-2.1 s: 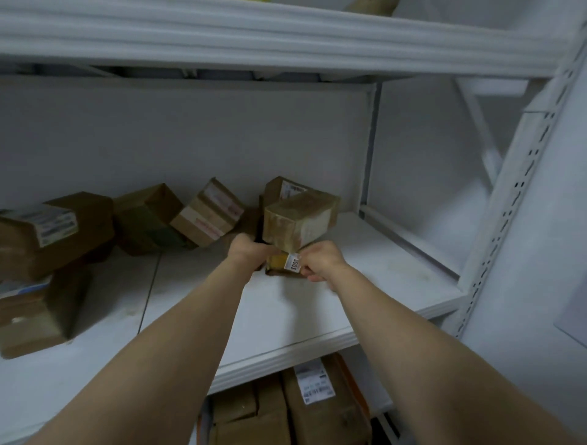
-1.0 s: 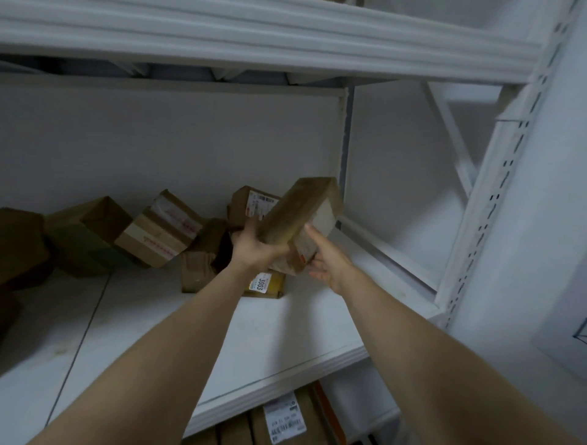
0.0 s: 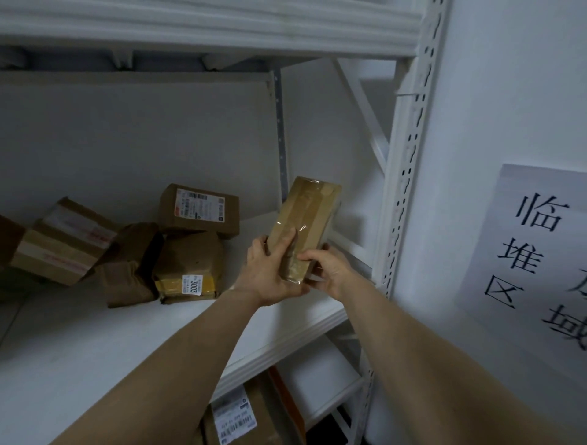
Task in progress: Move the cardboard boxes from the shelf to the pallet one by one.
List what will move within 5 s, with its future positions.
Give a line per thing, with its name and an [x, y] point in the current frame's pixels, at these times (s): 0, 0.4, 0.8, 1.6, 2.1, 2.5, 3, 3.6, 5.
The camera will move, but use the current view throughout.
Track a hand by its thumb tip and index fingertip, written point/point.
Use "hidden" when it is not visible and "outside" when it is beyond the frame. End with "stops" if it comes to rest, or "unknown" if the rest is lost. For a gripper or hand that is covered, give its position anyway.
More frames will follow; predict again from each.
long tape-wrapped cardboard box: [305, 228] [295, 224] [287, 237] [266, 232] [277, 249] [275, 250] [277, 235] [269, 253] [296, 280]
left hand: [310, 288]/[292, 224] [307, 271]/[276, 218] [276, 265]/[282, 250] [273, 252]/[273, 247] [270, 243]/[269, 238] [254, 226]/[264, 240] [239, 196]/[256, 224] [227, 210]/[244, 229] [315, 286]/[296, 299]
right hand: [296, 260]/[302, 246] [294, 235]/[303, 238] [293, 255]/[304, 227] [290, 252]/[286, 249] [286, 229]/[287, 256] [279, 249]/[288, 262] [280, 291]/[305, 236] [286, 295]/[298, 243] [318, 284]/[317, 292]

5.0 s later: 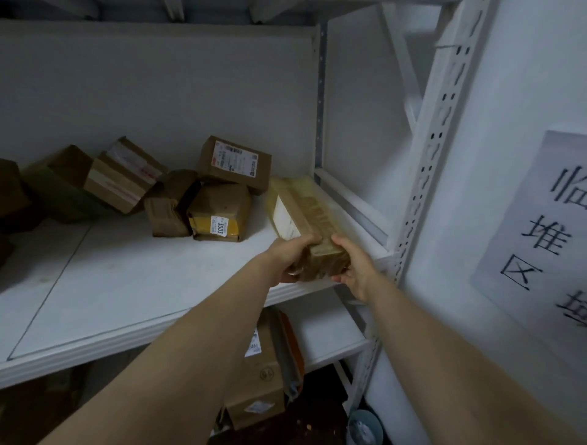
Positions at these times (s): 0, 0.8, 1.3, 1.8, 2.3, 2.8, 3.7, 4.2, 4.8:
long tape-wrapped cardboard box: [305, 229] [380, 370] [342, 343] [321, 319] [322, 328] stops
yellow-taped box labeled 3003: [220, 212] [220, 212] [220, 212] [220, 212] [220, 212] [220, 212] [222, 214] [227, 206] [195, 251]
left hand: [322, 236]/[305, 248] [389, 427]/[373, 401] [350, 342]/[345, 334] [332, 328]/[332, 329] [322, 314]/[318, 312] [216, 244]/[211, 238] [185, 203]/[187, 221] [199, 204]/[200, 208] [164, 282]/[173, 270]
right hand: [327, 237]/[326, 245] [401, 398]/[412, 404] [358, 337]/[365, 347] [347, 333]/[346, 333] [337, 305]/[335, 300] [245, 242]/[243, 242] [231, 202]/[236, 209] [250, 213]/[243, 215] [221, 248]/[207, 267]

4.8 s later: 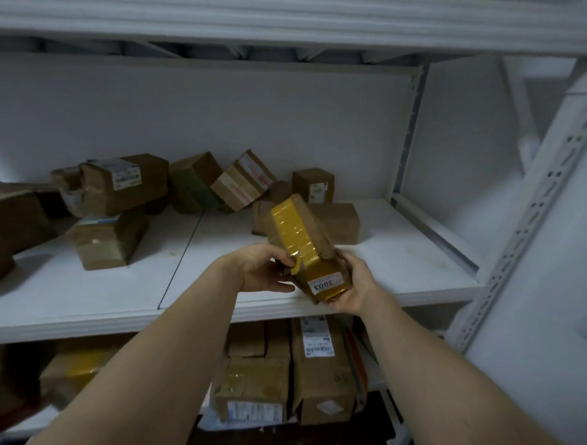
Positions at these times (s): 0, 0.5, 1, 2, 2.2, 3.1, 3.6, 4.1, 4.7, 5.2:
yellow-taped box labeled 3003: [307, 249] [322, 301] [347, 334] [312, 375] [285, 364] [263, 340] [270, 337] stops
left hand: [293, 268]/[298, 260] [305, 322]/[306, 313] [326, 325]/[327, 334] [249, 378]/[245, 380] [235, 377]/[234, 374] [243, 340]/[240, 339] [252, 353]/[253, 343] [262, 349]/[260, 348] [270, 273]/[268, 272] [288, 228]/[283, 227]
right hand: [332, 250]/[315, 264] [355, 309]/[332, 333] [375, 331]/[344, 363] [317, 376]/[331, 376] [287, 364]/[305, 357] [276, 332]/[288, 334] [295, 338]/[298, 335] [293, 341]/[292, 340] [292, 274]/[293, 276] [337, 233]/[334, 236]

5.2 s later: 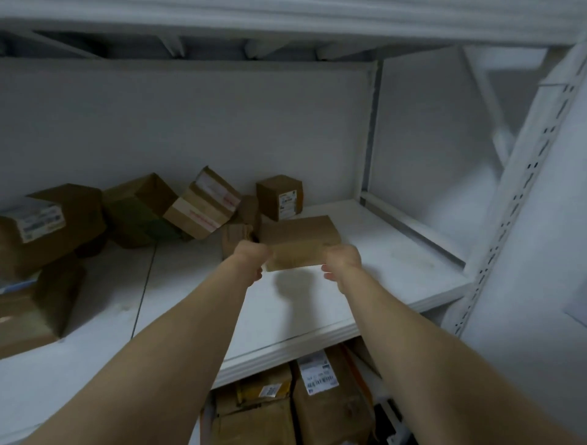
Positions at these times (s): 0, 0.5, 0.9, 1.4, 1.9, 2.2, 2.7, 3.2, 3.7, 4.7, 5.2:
brown rectangular box with shipping label: [299, 241] [301, 241] [316, 233] [333, 232] [341, 230] [332, 226] [319, 222] [338, 211] [350, 226] [378, 273] [521, 369]
left hand: [271, 256]/[262, 254] [271, 242]/[264, 244] [290, 217]/[281, 225] [327, 236]/[303, 214] [316, 254]/[338, 212] [299, 220]/[300, 226] [321, 241]/[287, 220] [318, 248]/[308, 226] [293, 210]/[291, 204] [366, 273]/[353, 281] [561, 403]/[523, 402]
right hand: [326, 253]/[323, 256] [336, 231]/[345, 233] [347, 220]/[348, 233] [360, 220]/[361, 237] [347, 219]/[348, 236] [340, 238]/[343, 235] [328, 227]/[338, 220] [316, 223]/[332, 208] [371, 208]/[382, 227] [395, 283]/[394, 290] [578, 386]/[566, 393]

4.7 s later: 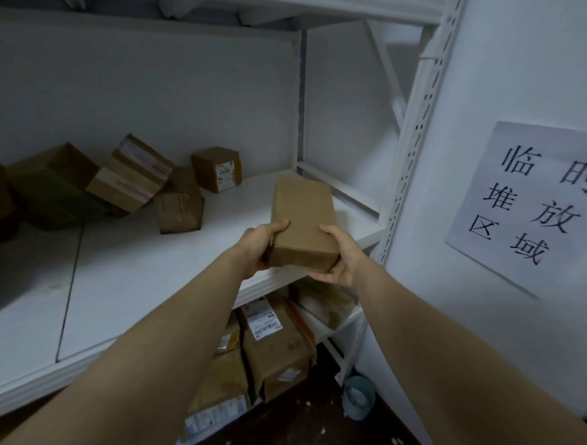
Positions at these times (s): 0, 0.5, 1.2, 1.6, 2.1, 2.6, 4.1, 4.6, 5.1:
brown rectangular box with shipping label: [304, 223] [413, 283] [342, 312] [321, 310] [319, 300] [319, 304] [318, 304] [320, 298] [321, 298]
left hand: [291, 221]/[283, 231] [428, 296]/[409, 304] [339, 324]/[331, 327] [325, 303]/[319, 316] [314, 303]/[307, 312] [319, 283]/[307, 305] [321, 312]/[313, 314] [324, 314]/[314, 308] [367, 288]/[359, 290]
right hand: [315, 227]/[318, 236] [441, 285]/[436, 293] [356, 326]/[360, 313] [325, 325]/[337, 311] [333, 301]/[344, 295] [340, 298]/[343, 301] [339, 301]/[341, 313] [338, 315]/[333, 313] [363, 292]/[357, 293]

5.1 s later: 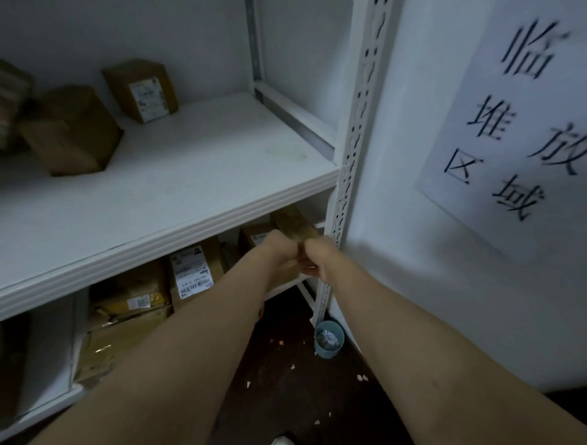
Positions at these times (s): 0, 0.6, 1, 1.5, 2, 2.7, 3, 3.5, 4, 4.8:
small cube box with orange tape: [140, 90] [140, 90] [140, 90] [140, 90] [144, 91] [159, 98] [181, 112] [203, 141] [204, 150] [163, 163]
left hand: [297, 247]/[291, 247] [171, 183]/[173, 183] [77, 141]/[88, 139] [128, 121]/[130, 111] [144, 104]/[126, 97] [149, 108]/[153, 114] [163, 117]/[164, 119] [176, 159]/[185, 155] [164, 119]/[177, 150] [130, 128]/[135, 159]
right hand: [301, 249]/[293, 250] [196, 182]/[194, 187] [121, 142]/[125, 146] [153, 114]/[155, 111] [171, 100]/[177, 99] [183, 105]/[178, 107] [199, 118]/[198, 120] [224, 152]/[215, 147] [246, 159]/[236, 153] [201, 156]/[172, 136]

